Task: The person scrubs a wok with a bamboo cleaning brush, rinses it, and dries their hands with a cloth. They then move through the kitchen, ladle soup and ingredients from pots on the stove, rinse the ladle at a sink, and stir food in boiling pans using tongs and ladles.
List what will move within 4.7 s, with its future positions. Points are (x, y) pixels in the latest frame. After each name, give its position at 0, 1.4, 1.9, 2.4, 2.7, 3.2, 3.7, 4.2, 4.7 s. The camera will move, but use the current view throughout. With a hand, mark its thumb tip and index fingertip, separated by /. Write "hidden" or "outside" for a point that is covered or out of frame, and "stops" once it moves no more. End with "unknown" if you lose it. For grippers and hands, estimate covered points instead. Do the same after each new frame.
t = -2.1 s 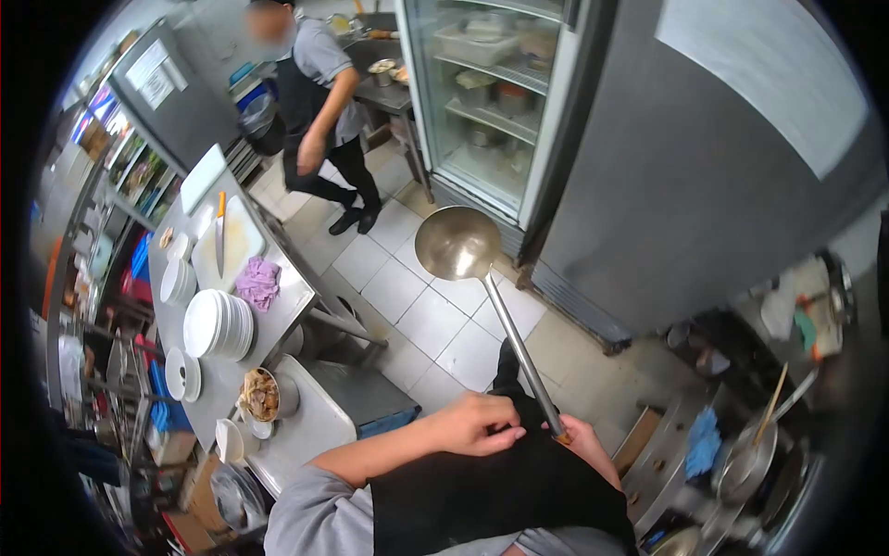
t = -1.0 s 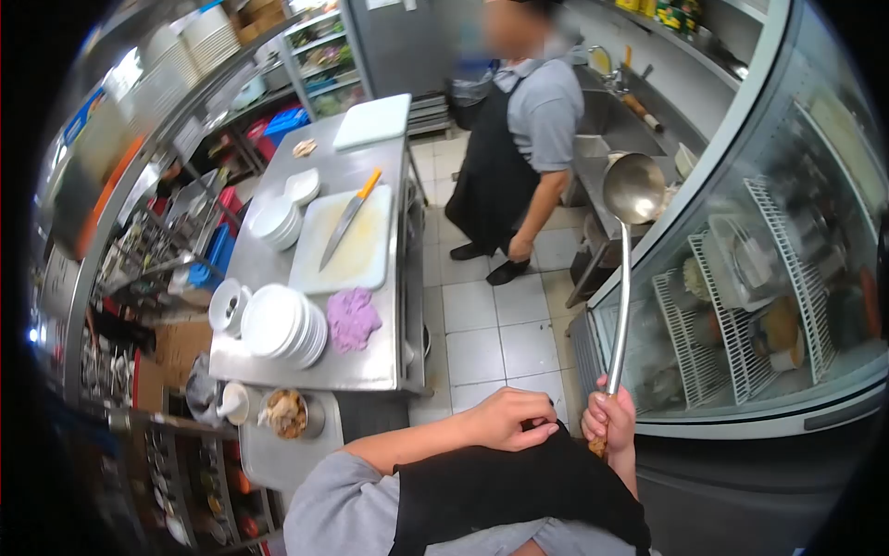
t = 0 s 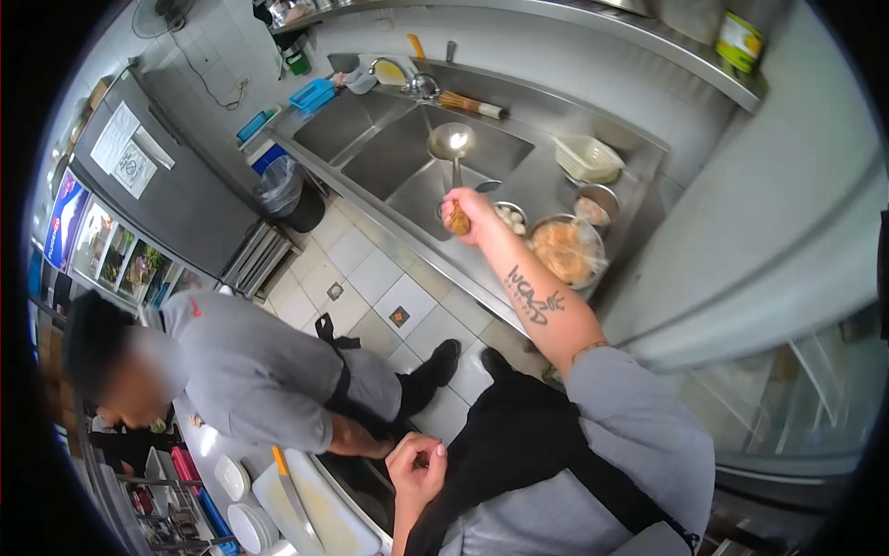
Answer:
long steel ladle with wooden grip: (456, 167) (429, 106) (425, 107) (433, 110) (429, 116) (434, 107) (391, 168) (307, 424) outside
left hand: (439, 442)/(434, 445) (326, 306)/(327, 313) (333, 325)/(335, 330) (342, 349)/(344, 353) (355, 368)/(356, 372) (375, 387)/(377, 390) (395, 447)/(397, 447) outside outside
right hand: (445, 195)/(451, 199) (458, 131)/(454, 120) (448, 151)/(448, 134) (446, 155)/(452, 138) (448, 161)/(454, 146) (452, 145)/(458, 137) (401, 227)/(408, 230) (397, 426)/(407, 414) (399, 496)/(393, 483)

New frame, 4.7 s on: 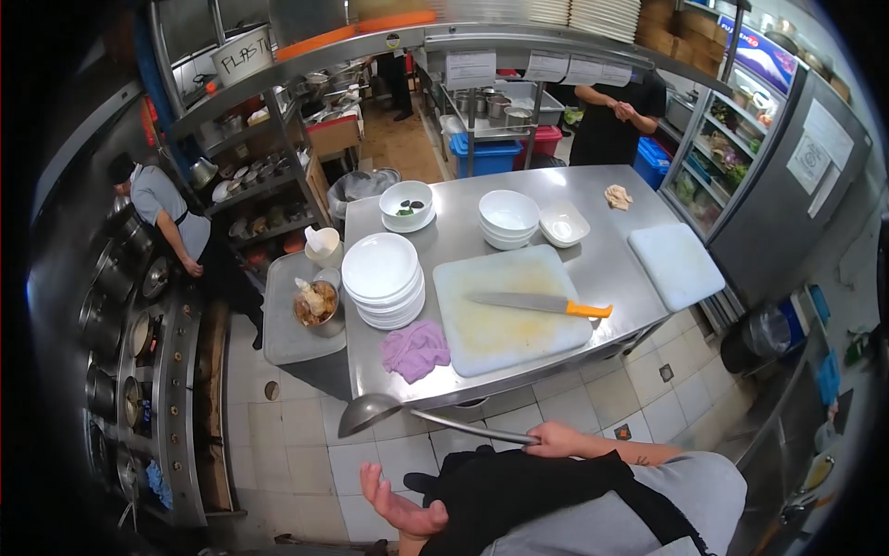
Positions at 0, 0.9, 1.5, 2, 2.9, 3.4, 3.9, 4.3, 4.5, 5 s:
long steel ladle with wooden grip: (438, 420) (320, 455) (291, 489) (250, 482) (219, 462) (226, 483) (157, 470) (167, 462) (163, 448) (120, 382)
left hand: (439, 501)/(383, 480) (355, 549)/(284, 538) (326, 550)/(257, 521) (271, 548)/(218, 531) (223, 510)/(169, 499) (226, 471)/(196, 461) (158, 477)/(124, 473) (164, 476)/(140, 473) (165, 462)/(150, 456) (166, 441)/(155, 434)
right hand: (525, 449)/(536, 446) (425, 476)/(434, 469) (375, 497)/(382, 489) (325, 484)/(331, 477) (282, 457)/(287, 451) (268, 460)/(272, 454) (196, 472)/(203, 467) (197, 460)/(202, 454) (192, 446)/(196, 440) (147, 406)/(152, 405)

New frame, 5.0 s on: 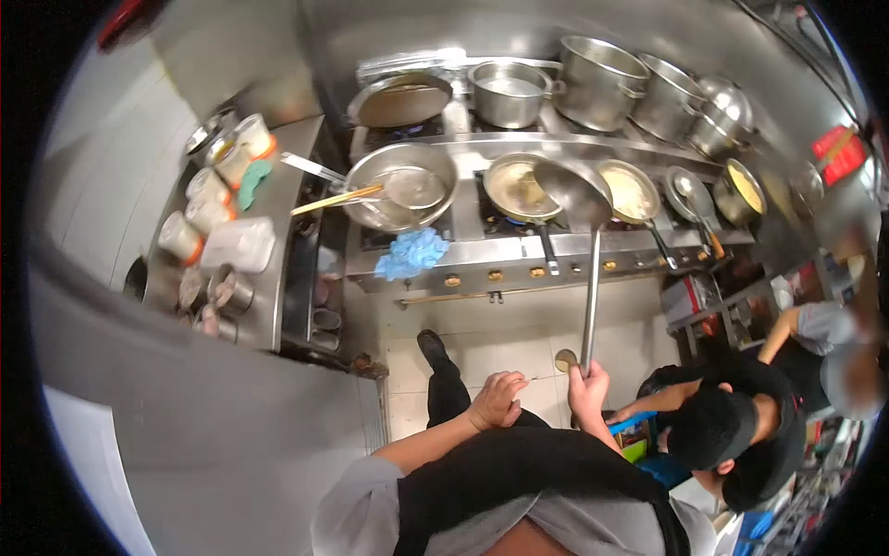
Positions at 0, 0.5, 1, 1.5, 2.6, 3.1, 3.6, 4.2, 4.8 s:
long steel ladle with wooden grip: (594, 257) (607, 222) (635, 207) (652, 189) (658, 203) (669, 197) (676, 196) (661, 202) (650, 209)
left hand: (516, 401)/(524, 380) (548, 330)/(541, 306) (427, 197)/(426, 198) (519, 255)/(517, 258) (631, 257)/(630, 257) (667, 245)/(666, 244) (676, 244)/(675, 244) (678, 248)/(676, 249) (666, 243)/(665, 243)
right hand: (574, 364)/(578, 379) (569, 325)/(574, 344) (583, 300)/(583, 312) (611, 249)/(612, 253) (663, 223)/(664, 226) (688, 219)/(685, 220) (695, 222)/(688, 221) (688, 242)/(683, 228) (677, 249)/(676, 237)

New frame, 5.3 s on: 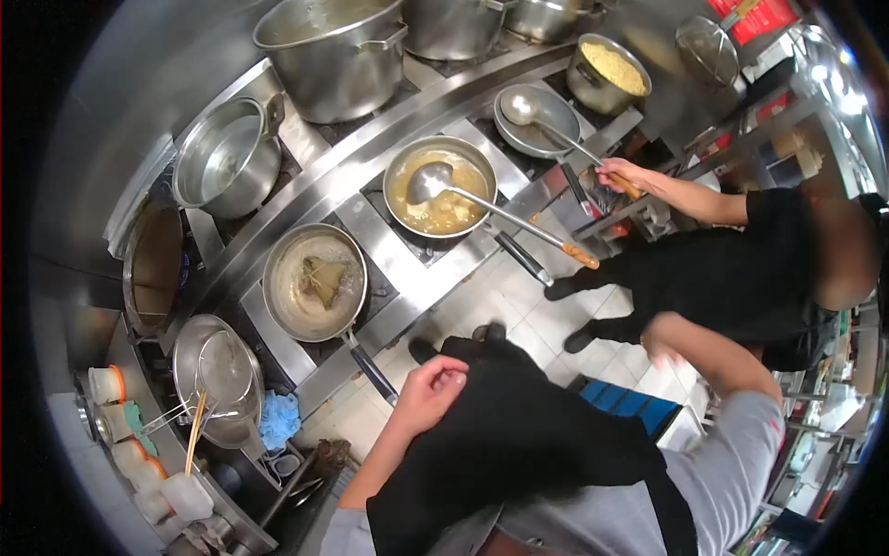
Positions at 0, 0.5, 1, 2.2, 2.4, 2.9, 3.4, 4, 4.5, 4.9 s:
metal tongs: hidden hidden hidden (147, 449) (143, 454) (301, 358) (329, 305) (335, 276) (340, 305) (342, 299)
left hand: (462, 377)/(464, 371) (407, 427)/(407, 420) (207, 468)/(208, 468) (146, 461)/(149, 471) (155, 481)/(160, 485) (305, 482)/(298, 460) (340, 449)/(339, 436) (335, 433)/(334, 422) (334, 433)/(333, 421) (324, 440)/(324, 430)
right hand: (642, 349)/(640, 340) (498, 415)/(494, 396) (427, 452)/(426, 430) (282, 498)/(279, 486) (237, 499)/(233, 482) (316, 390)/(314, 363) (355, 305)/(339, 291) (355, 292)/(368, 281) (356, 322)/(366, 308) (354, 306)/(370, 304)

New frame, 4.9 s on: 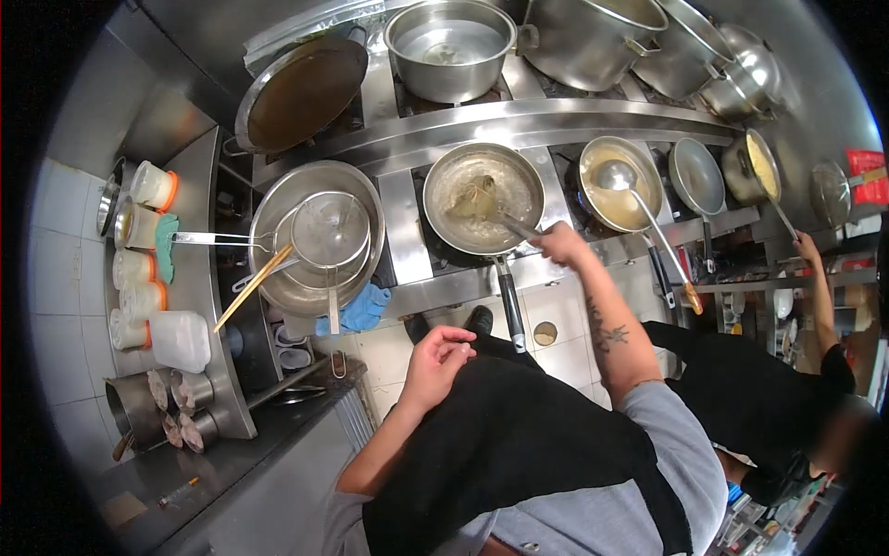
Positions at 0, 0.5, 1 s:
metal tongs: (518, 227) (501, 199) (507, 191)
leaf-wrapped rice dumpling: (478, 199) (473, 203) (492, 179)
right hand: (530, 239)/(541, 245) (513, 206)/(525, 213) (520, 214)/(529, 203)

